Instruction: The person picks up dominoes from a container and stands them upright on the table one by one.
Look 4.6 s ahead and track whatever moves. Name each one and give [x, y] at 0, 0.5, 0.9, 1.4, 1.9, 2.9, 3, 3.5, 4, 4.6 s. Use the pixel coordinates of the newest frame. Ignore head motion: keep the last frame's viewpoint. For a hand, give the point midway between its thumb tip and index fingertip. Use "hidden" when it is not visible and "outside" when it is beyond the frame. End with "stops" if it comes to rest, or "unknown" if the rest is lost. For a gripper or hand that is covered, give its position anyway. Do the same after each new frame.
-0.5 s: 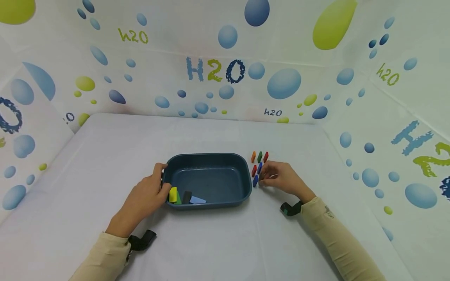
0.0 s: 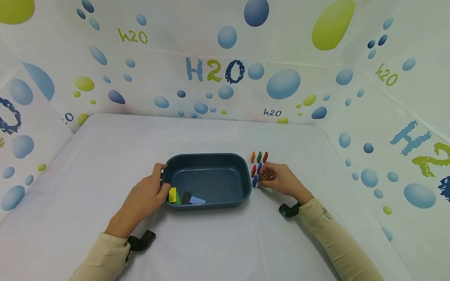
light blue domino: [198, 201] [198, 201] [198, 201] [198, 201] [198, 201] [198, 201] [198, 201] [198, 201] [196, 199] [196, 188]
right hand: [255, 180] [256, 180] [260, 173] [242, 166] [214, 166] [187, 193] [186, 195] [186, 199] [191, 199] [191, 191]

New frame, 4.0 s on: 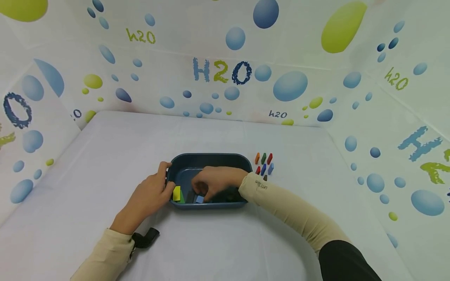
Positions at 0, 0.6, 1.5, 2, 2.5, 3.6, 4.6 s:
light blue domino: [200, 199] [201, 188] [227, 171] [254, 166] [266, 168] [275, 174] [271, 178]
right hand: [195, 199] [196, 190] [222, 171] [249, 166] [262, 167] [269, 175] [266, 178]

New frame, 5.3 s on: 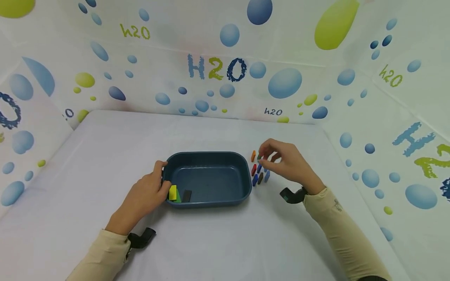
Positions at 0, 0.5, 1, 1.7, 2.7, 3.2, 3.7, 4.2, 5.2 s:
black domino: [186, 196] [186, 196] [186, 196] [187, 199] [182, 196] [183, 191] [188, 184] [193, 174] [230, 154]
right hand: [254, 159] [192, 163] [177, 189] [182, 199] [177, 195] [175, 190] [181, 184] [186, 174] [223, 155]

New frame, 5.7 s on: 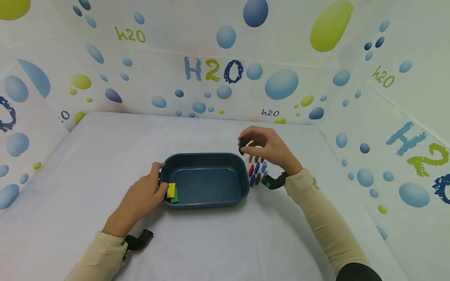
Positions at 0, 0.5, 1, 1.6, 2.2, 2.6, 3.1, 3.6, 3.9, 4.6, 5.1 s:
black domino: [242, 146] [258, 144] [268, 146] [271, 149] [271, 153] [269, 156] stops
right hand: [235, 145] [252, 142] [261, 144] [265, 147] [265, 153] [263, 156] [263, 157] [269, 151] [256, 143] [206, 149] [176, 172]

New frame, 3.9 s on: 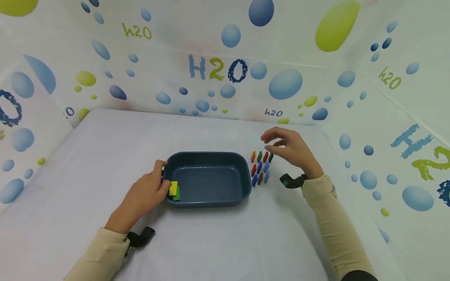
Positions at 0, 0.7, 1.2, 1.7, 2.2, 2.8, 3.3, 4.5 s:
yellow domino: [173, 188] [173, 188] [173, 188] [173, 188] [173, 189] [178, 187] [179, 185] [184, 172]
green domino: [176, 195] [176, 195] [176, 195] [176, 195] [176, 195] [179, 196] [186, 195] [186, 195]
right hand: [258, 142] [209, 147] [179, 169] [170, 180] [171, 186] [173, 187] [174, 186] [175, 176]

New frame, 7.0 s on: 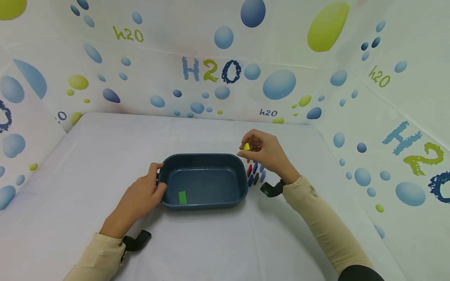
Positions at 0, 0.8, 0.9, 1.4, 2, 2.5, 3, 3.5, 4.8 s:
yellow domino: [246, 148] [270, 151] [271, 151] [274, 157] [272, 162] [272, 163] stops
right hand: [234, 150] [258, 153] [260, 153] [264, 159] [263, 163] [262, 164] [264, 163] [265, 153] [176, 173]

